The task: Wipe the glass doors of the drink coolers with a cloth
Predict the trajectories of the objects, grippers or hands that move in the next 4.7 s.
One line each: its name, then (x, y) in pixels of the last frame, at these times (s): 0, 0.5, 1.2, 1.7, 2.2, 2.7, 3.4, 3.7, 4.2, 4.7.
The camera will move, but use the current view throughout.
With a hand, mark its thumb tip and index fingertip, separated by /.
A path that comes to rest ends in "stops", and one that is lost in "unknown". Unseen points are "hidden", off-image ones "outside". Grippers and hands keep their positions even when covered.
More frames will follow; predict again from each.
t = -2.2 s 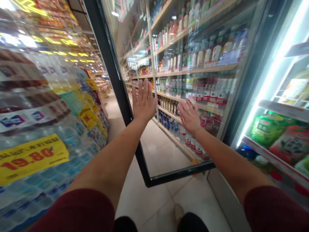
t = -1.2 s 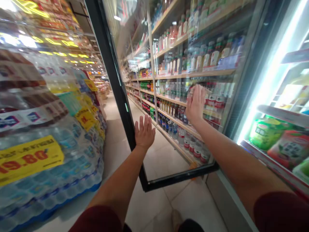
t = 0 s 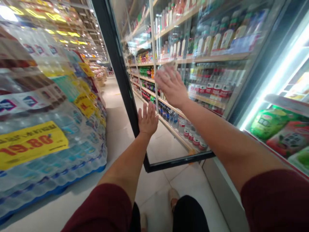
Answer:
small patterned cloth: (167, 73) (192, 87) (189, 101) (195, 98) (178, 108) (178, 115) (201, 111) (214, 104) (198, 94) (188, 90)
black-framed glass cooler door: (177, 77) (178, 83) (181, 83) (181, 85) (178, 86) (180, 85) (181, 83) (181, 83) (179, 81) (178, 79)
right hand: (168, 83)/(160, 71) (184, 96)/(181, 84) (183, 105)/(178, 96) (184, 109)/(180, 99) (171, 117)/(167, 107) (176, 118)/(169, 111) (193, 114)/(194, 105) (205, 106)/(212, 98) (188, 99)/(192, 87) (180, 94)/(182, 81)

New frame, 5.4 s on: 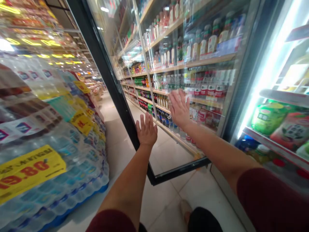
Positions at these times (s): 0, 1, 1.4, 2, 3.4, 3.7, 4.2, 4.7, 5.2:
small patterned cloth: (179, 100) (177, 93) (177, 99) (165, 114) (160, 126) (154, 113) (149, 103) (155, 98) (152, 107)
black-framed glass cooler door: (171, 85) (169, 84) (167, 84) (169, 77) (172, 87) (170, 89) (170, 91) (169, 94) (168, 95)
left hand: (155, 125)/(151, 115) (155, 125)/(151, 115) (155, 125)/(150, 115) (160, 122)/(161, 111) (162, 130)/(171, 122) (160, 122)/(163, 113) (156, 115)/(157, 103) (161, 111)/(164, 99) (158, 119)/(161, 108)
right hand: (171, 107)/(168, 96) (167, 103)/(164, 91) (168, 108)/(164, 97) (176, 108)/(177, 95) (182, 108)/(184, 98) stops

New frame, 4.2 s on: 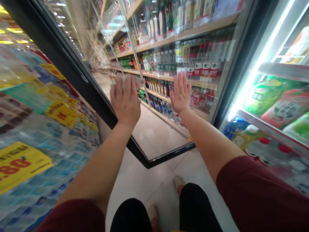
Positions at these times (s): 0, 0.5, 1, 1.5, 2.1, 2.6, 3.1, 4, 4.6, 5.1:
small patterned cloth: (127, 86) (134, 78) (132, 90) (121, 90) (133, 111) (126, 103) (128, 102) (137, 80) (134, 110) (139, 89)
left hand: (139, 100)/(137, 84) (144, 95)/(146, 79) (142, 105)/(144, 91) (133, 105)/(129, 88) (144, 117)/(138, 103) (139, 113)/(134, 97) (141, 112)/(137, 98) (149, 97)/(151, 81) (143, 112)/(140, 96) (144, 98)/(146, 79)

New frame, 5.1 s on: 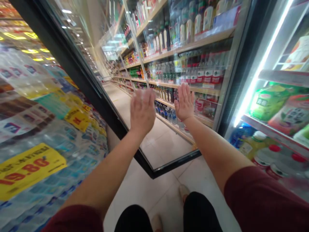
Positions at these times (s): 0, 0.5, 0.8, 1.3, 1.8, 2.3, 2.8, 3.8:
small patterned cloth: (144, 98) (152, 105) (139, 62) (156, 79) (133, 65) (129, 78) (139, 97) (192, 64)
black-framed glass cooler door: (156, 79) (156, 78) (156, 78) (156, 76) (155, 77) (153, 76) (152, 74) (152, 69)
left hand: (149, 105)/(151, 90) (154, 110)/(162, 98) (151, 82)/(154, 60) (162, 95)/(171, 79) (148, 87)/(152, 68) (144, 94)/(147, 75) (148, 109)/(147, 90) (144, 101)/(129, 80)
right hand: (175, 101)/(177, 87) (182, 89)/(186, 74) (191, 81)/(195, 66) (191, 82)/(194, 67) (193, 82)/(195, 68) (193, 82)/(196, 68) (142, 108)/(130, 88) (176, 70)/(183, 52)

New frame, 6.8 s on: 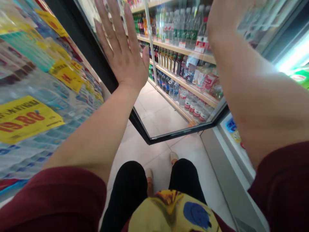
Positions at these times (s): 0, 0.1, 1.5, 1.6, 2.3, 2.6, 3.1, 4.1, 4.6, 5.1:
small patterned cloth: (204, 9) (205, 10) (230, 24) (203, 41) (221, 50) (206, 64) (224, 25) (202, 20) hidden hidden
black-framed glass cooler door: (169, 42) (169, 42) (175, 40) (175, 40) (174, 35) (176, 32) (173, 17) outside outside hidden
left hand: (144, 50)/(127, 7) (145, 49)/(125, 9) (147, 55)/(123, 10) (147, 55)/(124, 10) (148, 55)/(125, 11) (148, 54)/(124, 11) (146, 55)/(127, 13) (144, 51)/(125, 6) (137, 63)/(121, 23) unknown

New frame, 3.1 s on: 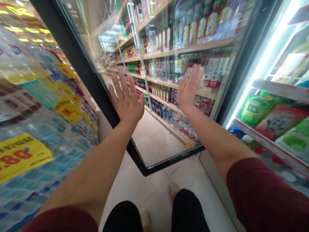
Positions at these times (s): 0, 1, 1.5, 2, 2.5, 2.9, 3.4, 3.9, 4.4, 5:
small patterned cloth: (194, 77) (179, 75) outside outside hidden hidden hidden hidden hidden hidden
black-framed glass cooler door: (160, 76) (154, 63) (141, 31) outside hidden hidden hidden outside outside hidden
left hand: (143, 97)/(131, 76) (142, 94)/(130, 73) (136, 101)/(127, 82) outside unknown
right hand: (182, 81)/(188, 66) (167, 81)/(165, 65) outside outside unknown

